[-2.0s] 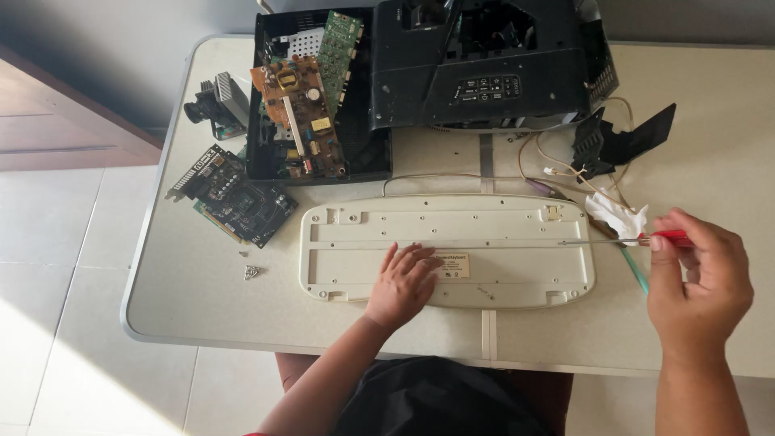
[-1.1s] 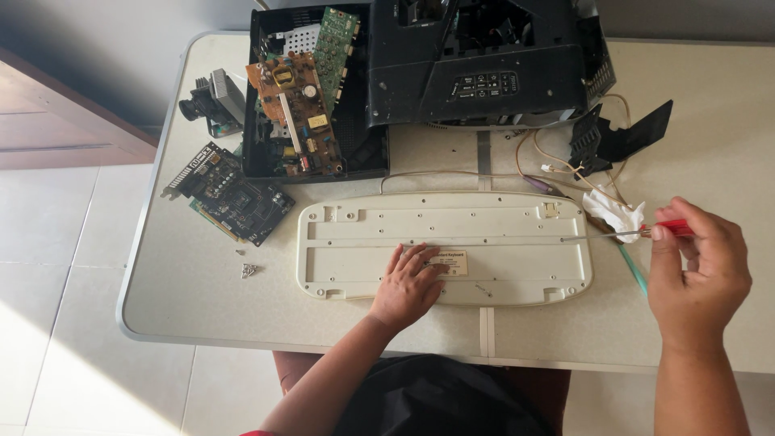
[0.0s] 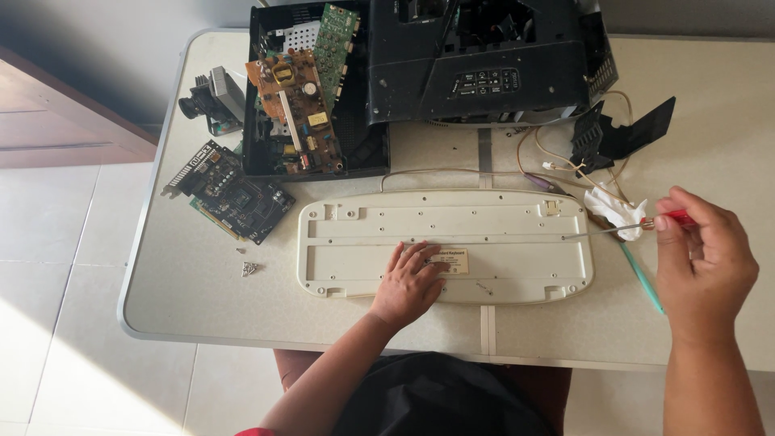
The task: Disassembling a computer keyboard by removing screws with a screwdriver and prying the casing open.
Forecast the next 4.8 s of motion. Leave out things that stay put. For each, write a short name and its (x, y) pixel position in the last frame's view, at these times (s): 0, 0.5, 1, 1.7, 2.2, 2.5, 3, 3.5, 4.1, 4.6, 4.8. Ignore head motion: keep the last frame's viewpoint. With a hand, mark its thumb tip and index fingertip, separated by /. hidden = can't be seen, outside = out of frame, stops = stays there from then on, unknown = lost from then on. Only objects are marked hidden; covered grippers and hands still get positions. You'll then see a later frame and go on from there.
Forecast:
left hand: (440, 280)/(446, 268) (441, 281)/(445, 268) (443, 281)/(449, 264) (650, 226)/(649, 212) (647, 234)/(647, 210) (640, 228)/(636, 214) (629, 225)/(646, 204) (643, 228)/(635, 209) (646, 229)/(639, 216) (637, 233)/(635, 208) (641, 233)/(651, 206)
right hand: (665, 216)/(674, 194) (649, 213)/(687, 204) (664, 210)/(669, 192) (667, 220)/(668, 200) (654, 216)/(669, 203) (670, 216)/(666, 197) (664, 208)/(665, 192) (653, 210)/(665, 191) (658, 208)/(657, 189) (641, 219)/(678, 199) (653, 218)/(666, 193)

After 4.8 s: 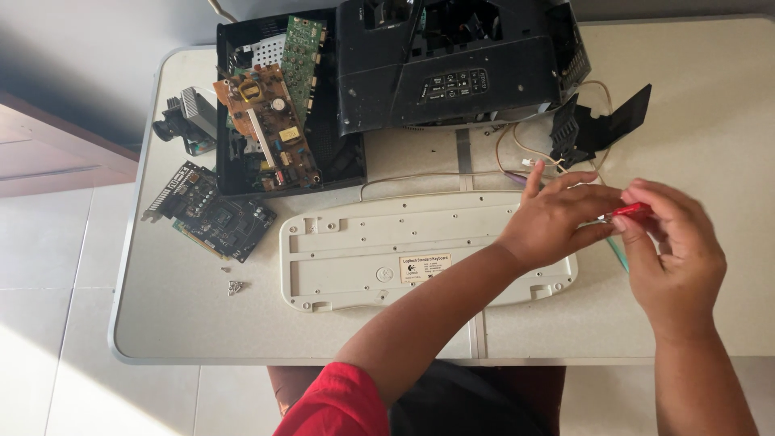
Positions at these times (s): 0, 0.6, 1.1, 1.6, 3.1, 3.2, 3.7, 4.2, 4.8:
red-handled screwdriver: (618, 213) (617, 220) (634, 223) (659, 226) (648, 239) (649, 239) (699, 211) (661, 200) (656, 194)
left hand: (616, 230)/(625, 201) (543, 246)/(545, 227) (549, 241)/(541, 235) (540, 226)/(541, 230) (208, 271)/(211, 260) (223, 268)/(221, 256) (242, 274)/(241, 267) (284, 256)/(283, 247) (330, 260)/(334, 253)
right hand: (622, 217)/(632, 191) (637, 226)/(634, 190) (655, 231)/(657, 196) (683, 230)/(707, 198) (682, 243)/(685, 223) (681, 243)/(684, 227) (723, 214)/(750, 189) (682, 202)/(693, 172) (678, 197)/(687, 164)

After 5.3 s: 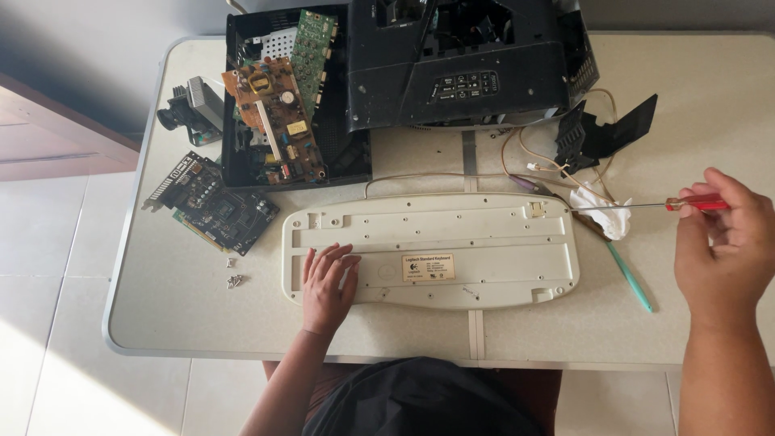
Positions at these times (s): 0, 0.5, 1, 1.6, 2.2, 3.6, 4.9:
red-handled screwdriver: (672, 203) (666, 203) (667, 197) (665, 194) (649, 190) (657, 181) (656, 174)
left hand: (353, 267)/(357, 260) (353, 266)/(358, 261) (353, 266)/(357, 261) (353, 266)/(357, 261) (353, 267)/(357, 261) (647, 195)/(644, 185) (644, 186)/(635, 174)
right hand: (693, 207)/(711, 176) (688, 205)/(704, 171) (687, 198)/(709, 163) (686, 195)/(706, 159) (664, 181)/(688, 152) (672, 183)/(667, 165) (649, 174)/(687, 161)

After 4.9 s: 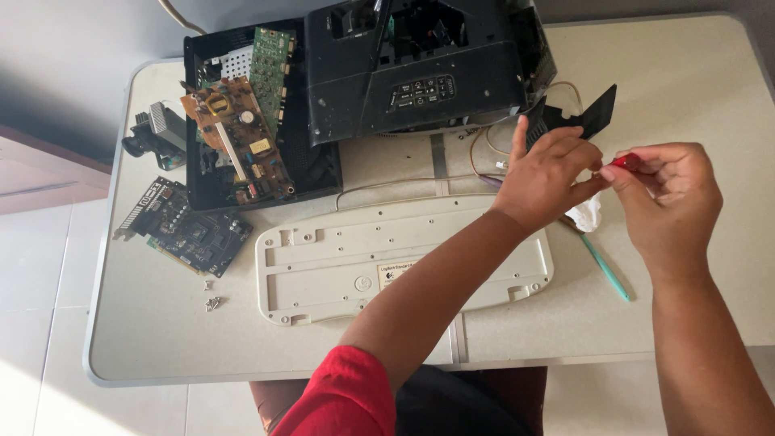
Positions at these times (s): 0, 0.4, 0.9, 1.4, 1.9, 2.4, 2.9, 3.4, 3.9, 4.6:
red-handled screwdriver: (612, 167) (603, 165) (606, 163) (603, 175) (623, 176) (614, 231) (602, 236) (591, 226) (530, 185) (503, 180)
left hand: (603, 180)/(594, 169) (603, 181)/(596, 164) (602, 180)/(600, 168) (535, 218)/(538, 198) (529, 201)/(535, 206) (393, 289)/(394, 289) (207, 307)/(207, 304) (214, 309)/(213, 303) (281, 291)/(280, 282) (293, 293)/(300, 285)
right hand: (604, 168)/(638, 153) (609, 170)/(615, 142) (616, 169)/(616, 143) (620, 174)/(620, 143) (641, 177)/(647, 148) (640, 232)/(678, 203) (628, 237)/(659, 212) (614, 222)/(646, 198) (544, 184)/(560, 160) (516, 179)/(524, 156)

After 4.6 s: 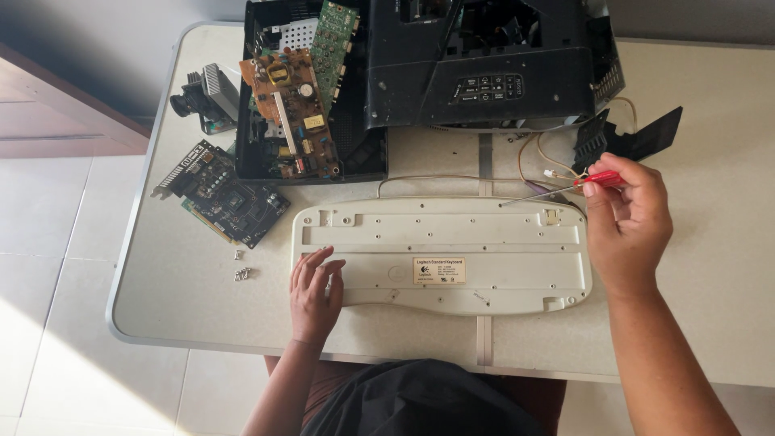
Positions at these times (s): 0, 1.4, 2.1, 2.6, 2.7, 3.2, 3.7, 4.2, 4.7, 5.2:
red-handled screwdriver: (579, 183) (553, 172) (556, 171) (563, 160) (565, 158) (560, 160) (560, 158) (569, 157) (563, 161) (564, 159)
left hand: (333, 271)/(342, 264) (398, 233)/(403, 220) (552, 182)/(554, 175) (556, 179)/(547, 169) (557, 178)/(547, 167) (553, 174)/(552, 163) (562, 177)/(555, 161) (564, 172)/(555, 163) (558, 176)/(565, 167) (560, 176)/(547, 163)
right hand: (593, 184)/(608, 161) (562, 171)/(561, 148) (564, 176)/(555, 160) (556, 159)/(589, 151) (559, 155)/(587, 148) (569, 157)/(566, 137) (569, 159)/(574, 143) (559, 159)/(577, 140) (567, 162)/(572, 143) (553, 163)/(575, 142)

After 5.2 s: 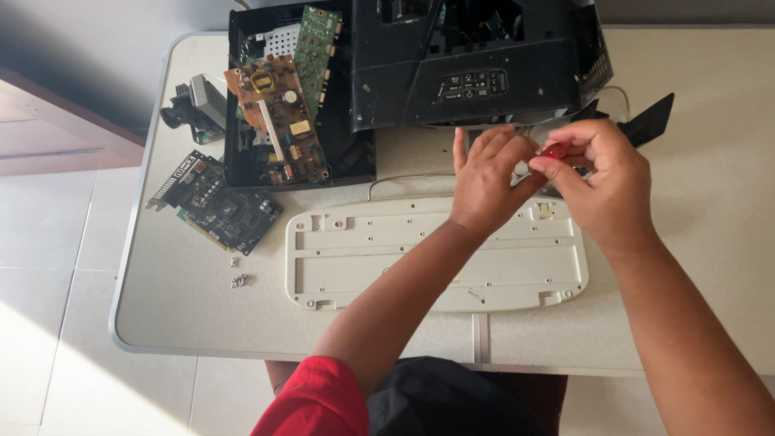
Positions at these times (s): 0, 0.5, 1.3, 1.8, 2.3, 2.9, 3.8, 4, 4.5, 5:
red-handled screwdriver: (546, 155) (546, 158) (551, 158) (547, 158) (547, 158) (537, 175) (590, 210) (571, 210) (548, 205) (457, 188)
left hand: (545, 172)/(532, 159) (540, 171)/(536, 159) (545, 175)/(537, 161) (543, 168)/(530, 160) (541, 169)/(536, 159) (492, 209)/(491, 197) (303, 254)/(302, 250) (225, 282)/(222, 281) (230, 282)/(229, 272) (250, 279)/(240, 263)
right hand: (534, 159)/(554, 137) (531, 167)/(550, 127) (537, 158)/(563, 136) (535, 153)/(544, 132) (538, 156)/(543, 132) (539, 167)/(540, 139) (608, 208)/(640, 185) (588, 205)/(615, 186) (561, 200)/(585, 178) (460, 187)/(463, 162)

